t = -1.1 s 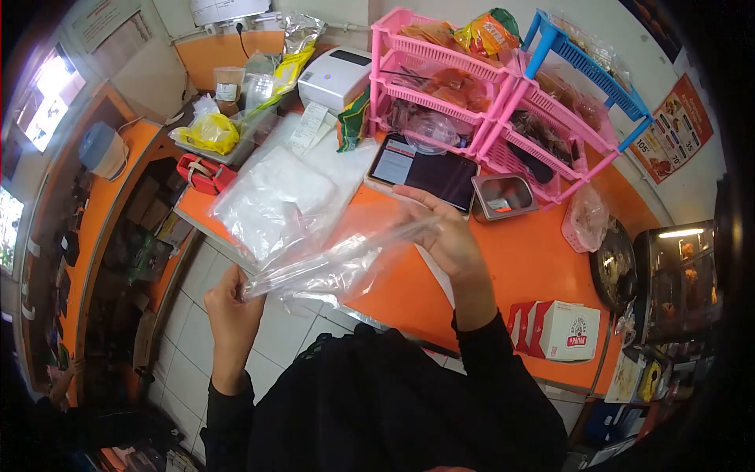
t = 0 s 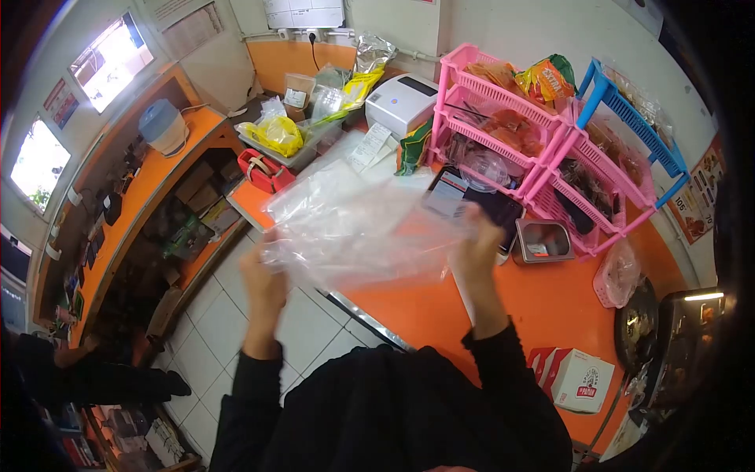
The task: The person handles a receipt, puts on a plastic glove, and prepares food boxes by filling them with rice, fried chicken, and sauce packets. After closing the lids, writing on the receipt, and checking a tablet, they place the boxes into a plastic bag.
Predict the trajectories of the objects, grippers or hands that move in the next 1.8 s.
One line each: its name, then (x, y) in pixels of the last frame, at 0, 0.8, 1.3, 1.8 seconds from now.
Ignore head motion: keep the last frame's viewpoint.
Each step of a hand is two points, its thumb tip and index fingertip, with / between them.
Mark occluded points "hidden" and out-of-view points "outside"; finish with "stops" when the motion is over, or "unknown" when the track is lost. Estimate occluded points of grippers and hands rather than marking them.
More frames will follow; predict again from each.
clear plastic bag: (366, 236) (368, 243) (404, 270) (395, 265)
left hand: (284, 237)/(292, 230) (295, 252)/(290, 254) (380, 244)/(370, 231) (390, 257)/(393, 242)
right hand: (469, 208)/(454, 215) (439, 239)/(449, 225) (422, 198)/(430, 178) (414, 289)/(415, 262)

